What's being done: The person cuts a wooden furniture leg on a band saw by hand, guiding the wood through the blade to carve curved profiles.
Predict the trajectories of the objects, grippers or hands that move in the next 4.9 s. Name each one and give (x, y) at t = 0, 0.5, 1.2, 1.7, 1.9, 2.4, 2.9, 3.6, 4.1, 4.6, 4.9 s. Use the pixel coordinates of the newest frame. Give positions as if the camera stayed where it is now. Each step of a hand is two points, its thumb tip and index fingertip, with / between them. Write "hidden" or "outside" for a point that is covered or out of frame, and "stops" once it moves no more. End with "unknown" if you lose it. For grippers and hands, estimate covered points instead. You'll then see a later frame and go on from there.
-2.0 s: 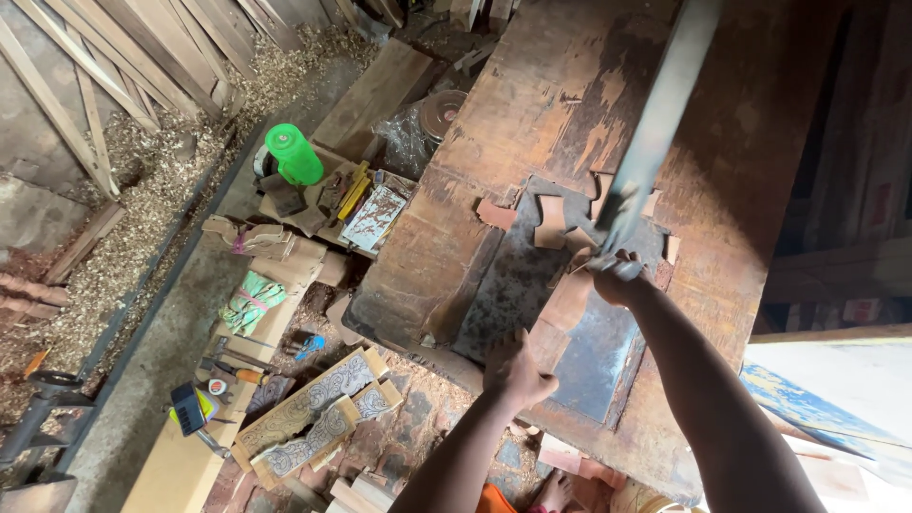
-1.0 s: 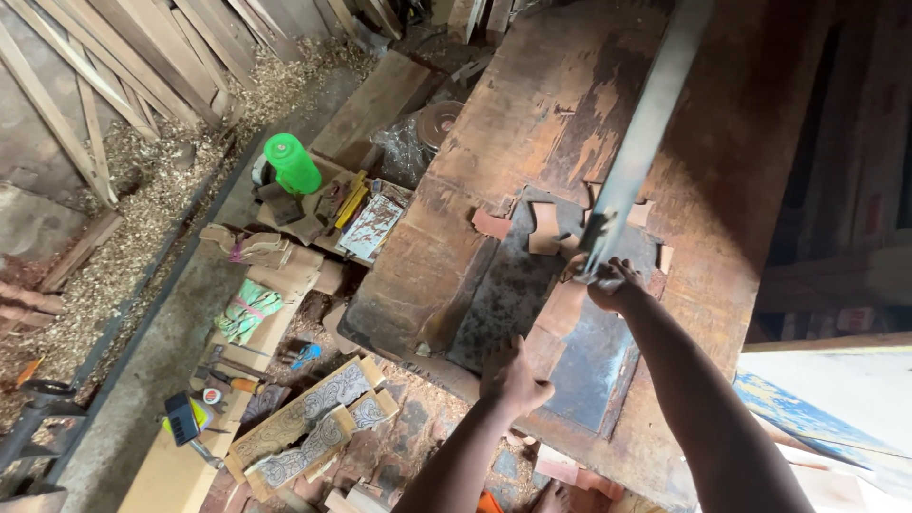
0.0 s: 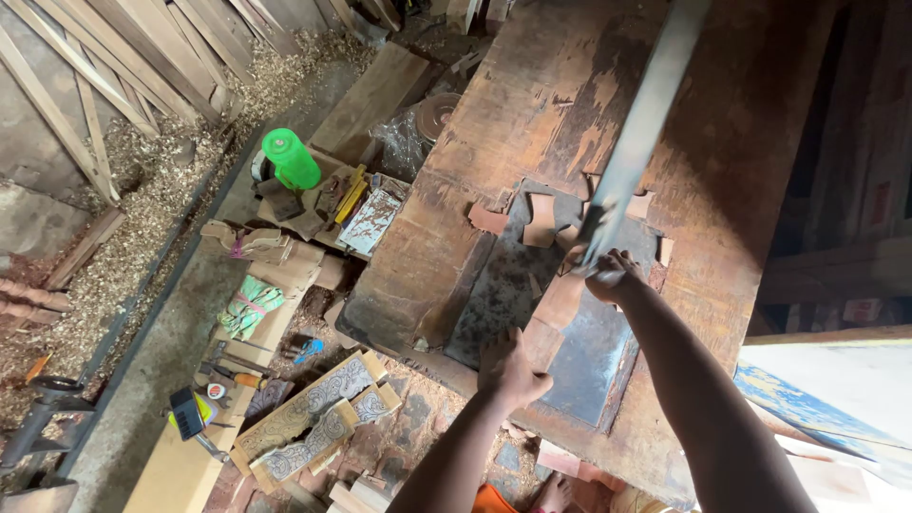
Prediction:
left hand: (548, 378)/(511, 325) (547, 377)/(512, 323) (550, 374)/(514, 320) (553, 370)/(518, 326) (553, 367)/(513, 318) (554, 370)/(521, 331) (558, 368)/(525, 330) (562, 365)/(529, 332) (565, 362)/(530, 330) (566, 360)/(533, 330) (572, 358)/(532, 327)
right hand: (590, 275)/(594, 260) (591, 275)/(586, 266) (591, 274)/(595, 263) (585, 260)/(580, 255) (581, 254)/(573, 250) (586, 262)/(576, 248) (620, 235)/(598, 218) (608, 222)/(575, 224) (582, 253)/(571, 232) (584, 242)/(571, 224) (588, 247)/(570, 214)

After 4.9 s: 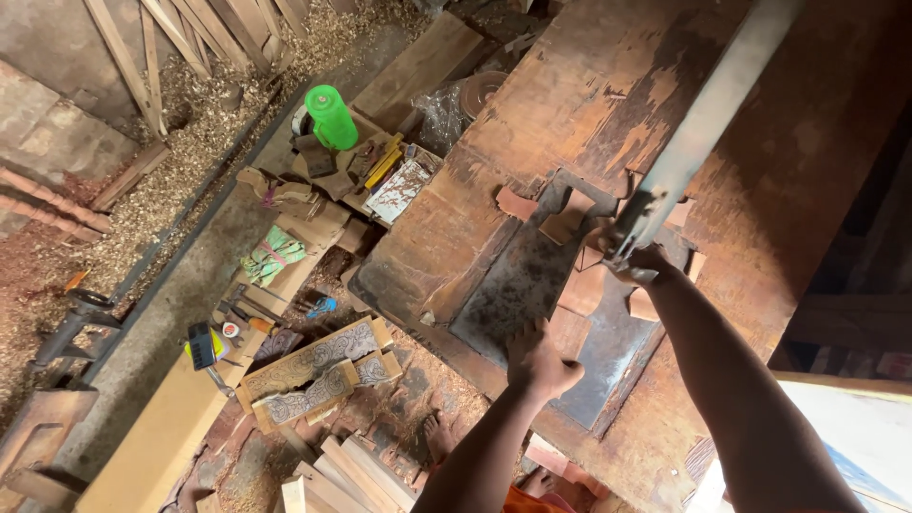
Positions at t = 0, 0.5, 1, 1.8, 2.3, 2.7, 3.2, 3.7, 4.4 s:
carved wooden furniture leg: (579, 301) (581, 297) (581, 294) (586, 292) (588, 290) (589, 289) (591, 285) (595, 290) (582, 288)
left hand: (574, 361)/(540, 323) (579, 360)/(542, 323) (584, 360)/(544, 322) (600, 357)/(553, 319) (612, 356)/(565, 329) (620, 359)/(562, 324) (627, 354)/(566, 316) (626, 360)/(578, 332) (597, 343)/(576, 328)
right hand: (613, 252)/(601, 215) (601, 251)/(594, 219) (599, 248)/(592, 219) (597, 240)/(588, 215) (597, 235)/(588, 212) (594, 232)/(586, 211) (593, 228)/(587, 209) (607, 251)/(631, 222) (560, 310)/(584, 295)

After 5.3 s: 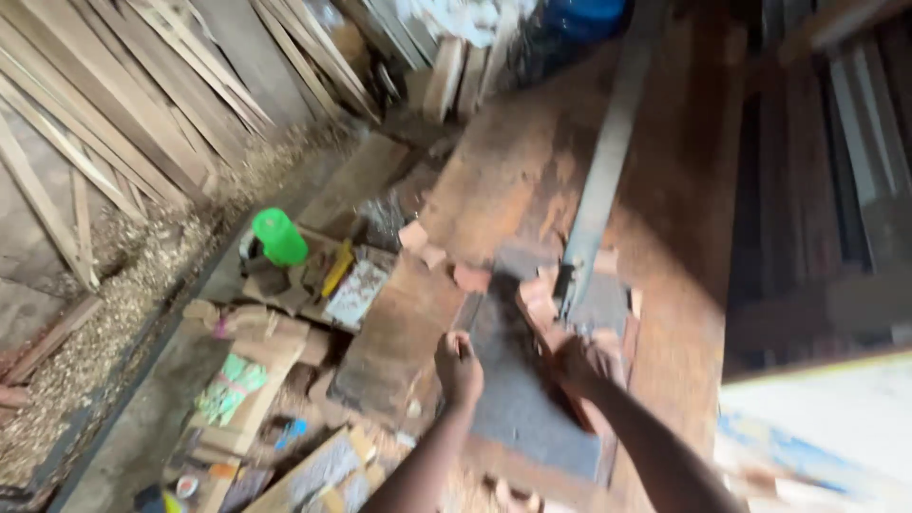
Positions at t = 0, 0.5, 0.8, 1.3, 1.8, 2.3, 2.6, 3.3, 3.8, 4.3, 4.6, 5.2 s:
carved wooden furniture leg: (560, 349) (565, 331) (568, 319) (568, 320) (564, 319) (566, 312) (568, 311) (566, 312) (566, 312) (566, 313) (572, 306) (625, 432)
left hand: (463, 321)/(462, 321) (538, 267)/(541, 240) (542, 270)/(537, 242) (539, 267)/(537, 245) (531, 270)/(527, 255) (528, 270)/(522, 256) (526, 272)/(519, 261) (526, 270)/(519, 260) (524, 268)/(515, 255) (523, 272)/(515, 257) (519, 267)/(511, 237) (512, 316)/(512, 295)
right hand: (552, 356)/(577, 331) (556, 344)/(578, 318) (558, 337)/(585, 316) (561, 346)/(596, 322) (565, 346)/(595, 315) (571, 341)/(599, 310) (574, 338)/(605, 305) (575, 334)/(599, 303) (574, 331)/(603, 302) (575, 335)/(601, 304) (577, 334)/(607, 303) (630, 455)/(619, 443)

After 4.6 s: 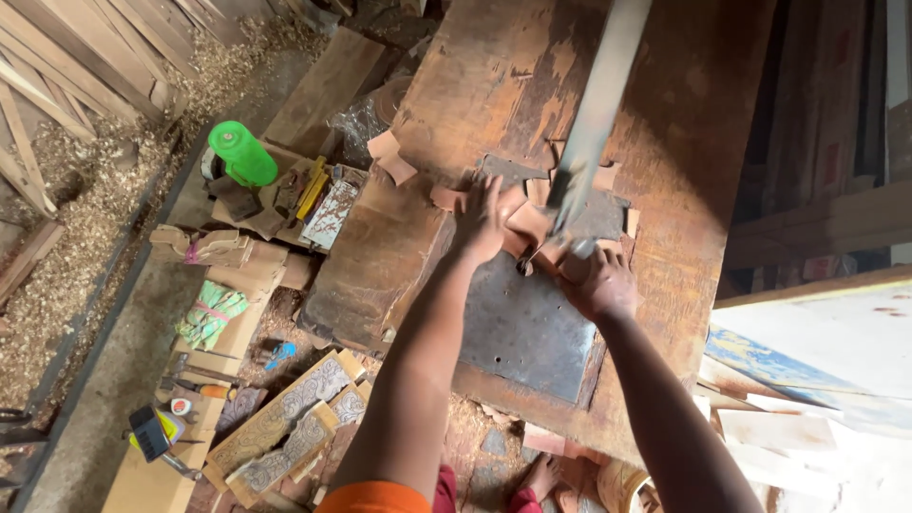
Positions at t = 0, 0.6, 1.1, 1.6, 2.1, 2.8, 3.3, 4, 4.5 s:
carved wooden furniture leg: (556, 254) (597, 380) (608, 408) (614, 404) (552, 305) (539, 272) (540, 274) (543, 269) (547, 265)
small reddish wood offcut: hidden (507, 242) (523, 321) hidden hidden hidden hidden hidden hidden
left hand: (504, 210)/(497, 177) (494, 261)/(495, 239) (512, 330)/(513, 312) (540, 404)/(544, 399) (456, 271)/(458, 276) (547, 215)/(549, 195) (537, 215)/(541, 191) (529, 207)/(537, 184) (518, 208)/(525, 183)
right hand: (558, 282)/(593, 252) (600, 402)/(590, 389) (617, 450)/(601, 418) (623, 440)/(614, 409) (528, 330)/(573, 318) (513, 303)/(564, 285) (517, 304)/(566, 280) (522, 303)/(571, 276) (531, 300)/(578, 267)

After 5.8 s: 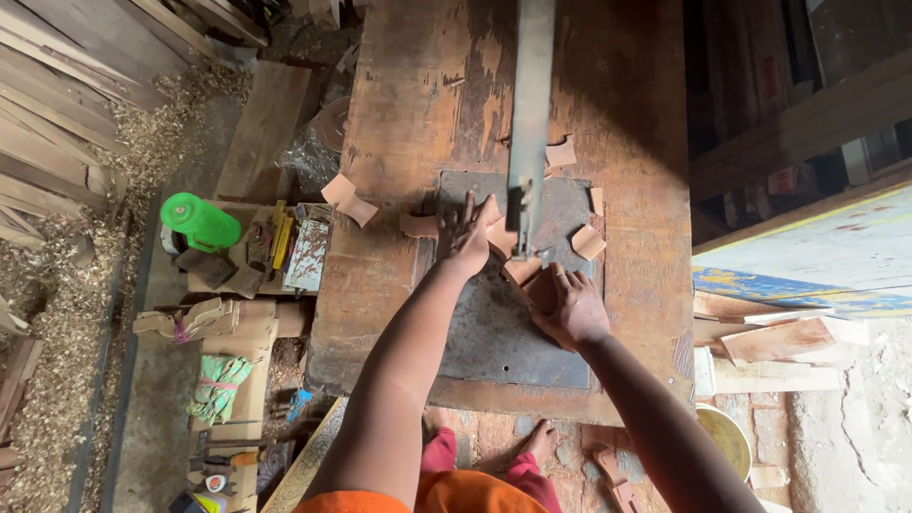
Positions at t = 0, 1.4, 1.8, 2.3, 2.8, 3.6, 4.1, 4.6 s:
carved wooden furniture leg: (527, 272) (526, 263) (525, 260) (526, 260) (526, 258) (527, 261) (528, 250) (524, 251)
left hand: (477, 232)/(490, 192) (466, 242)/(486, 208) (468, 237)/(480, 206) (475, 233)/(478, 209) (473, 232)/(476, 206) (462, 244)/(473, 210) (463, 227)/(456, 195) (463, 232)/(457, 205)
right hand: (534, 311)/(560, 261) (534, 295)/(558, 248) (537, 288)/(555, 243) (539, 286)/(553, 239) (538, 282)/(549, 236) (534, 279)/(543, 240) (539, 271)/(557, 230) (540, 278)/(557, 237)

